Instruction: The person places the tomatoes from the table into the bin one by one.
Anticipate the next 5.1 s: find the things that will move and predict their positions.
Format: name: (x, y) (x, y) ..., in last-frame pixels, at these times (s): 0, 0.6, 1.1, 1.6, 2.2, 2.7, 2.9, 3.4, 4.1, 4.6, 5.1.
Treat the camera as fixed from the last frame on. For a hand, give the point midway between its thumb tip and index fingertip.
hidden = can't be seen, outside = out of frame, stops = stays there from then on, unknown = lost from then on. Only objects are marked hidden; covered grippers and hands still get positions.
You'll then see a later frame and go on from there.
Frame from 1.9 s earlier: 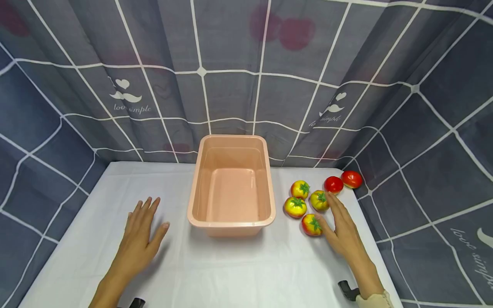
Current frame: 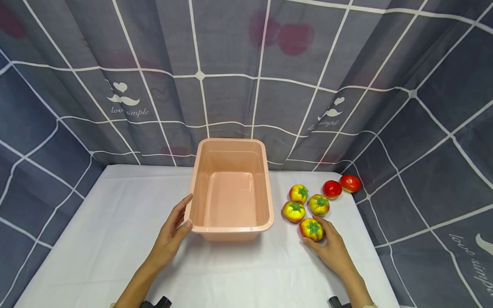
red-yellow tomato with green stem: (312, 229) (312, 228) (313, 219) (311, 211) (304, 207) (283, 203) (271, 202) (259, 202) (255, 208) (244, 199) (244, 199)

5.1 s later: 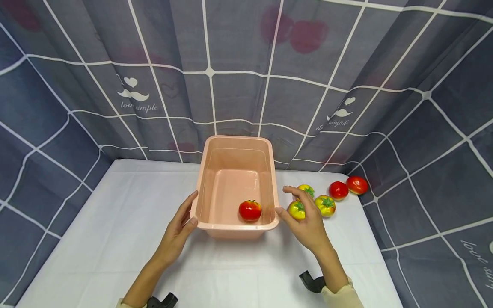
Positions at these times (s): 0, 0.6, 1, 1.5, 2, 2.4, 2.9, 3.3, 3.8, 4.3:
red-yellow tomato with green stem: (297, 210) (299, 211) (299, 212) (299, 212) (300, 212) (302, 204) (313, 187) (315, 184) (303, 179) (280, 173)
right hand: (279, 201) (300, 205) (297, 210) (295, 212) (295, 211) (299, 202) (309, 185) (311, 182) (298, 176) (275, 172)

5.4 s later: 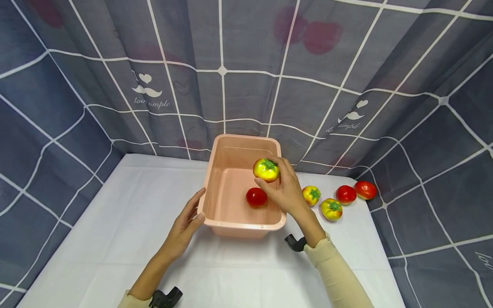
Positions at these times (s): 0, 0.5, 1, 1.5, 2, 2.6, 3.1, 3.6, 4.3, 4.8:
red-yellow tomato with green stem: (267, 170) (226, 217) stops
red-yellow tomato with green stem: (311, 196) (311, 196) (311, 196) (311, 196) (311, 196) (312, 194) (308, 195) (308, 195) (310, 190) (318, 178)
right hand: (260, 169) (262, 169) (269, 169) (282, 171) (299, 178) (306, 189) (304, 193) (305, 193) (306, 187) (314, 174)

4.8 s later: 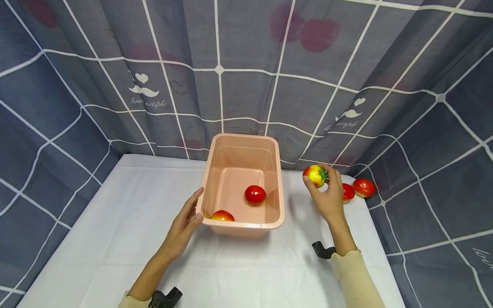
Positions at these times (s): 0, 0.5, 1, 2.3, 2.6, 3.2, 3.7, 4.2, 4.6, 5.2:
red-yellow tomato with green stem: (315, 176) (321, 171) (315, 170) (266, 166) (261, 165) (237, 204) stops
right hand: (312, 173) (317, 166) (312, 165) (260, 164) (254, 163) (253, 163) (259, 163) (269, 164) (285, 168) (311, 184)

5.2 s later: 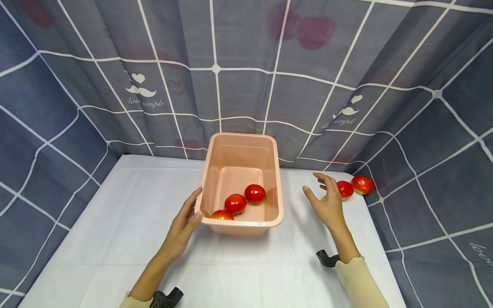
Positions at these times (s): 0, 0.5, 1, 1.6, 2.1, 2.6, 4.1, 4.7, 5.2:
red-yellow tomato with green stem: (330, 205) (331, 205) (330, 206) (331, 206) (332, 202) (337, 186) (303, 170) (264, 165) (259, 166)
right hand: (309, 182) (329, 198) (328, 204) (329, 205) (331, 201) (335, 184) (298, 167) (257, 163) (251, 164)

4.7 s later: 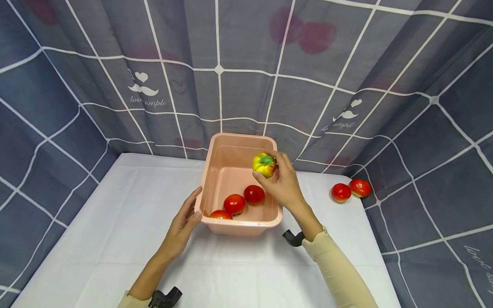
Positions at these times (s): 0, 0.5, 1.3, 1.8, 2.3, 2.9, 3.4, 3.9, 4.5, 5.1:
red-yellow tomato with green stem: (264, 165) (259, 166) (253, 177) stops
right hand: (257, 163) (252, 164) (258, 164) (271, 164) (290, 166) (317, 175) (339, 182) (341, 186) stops

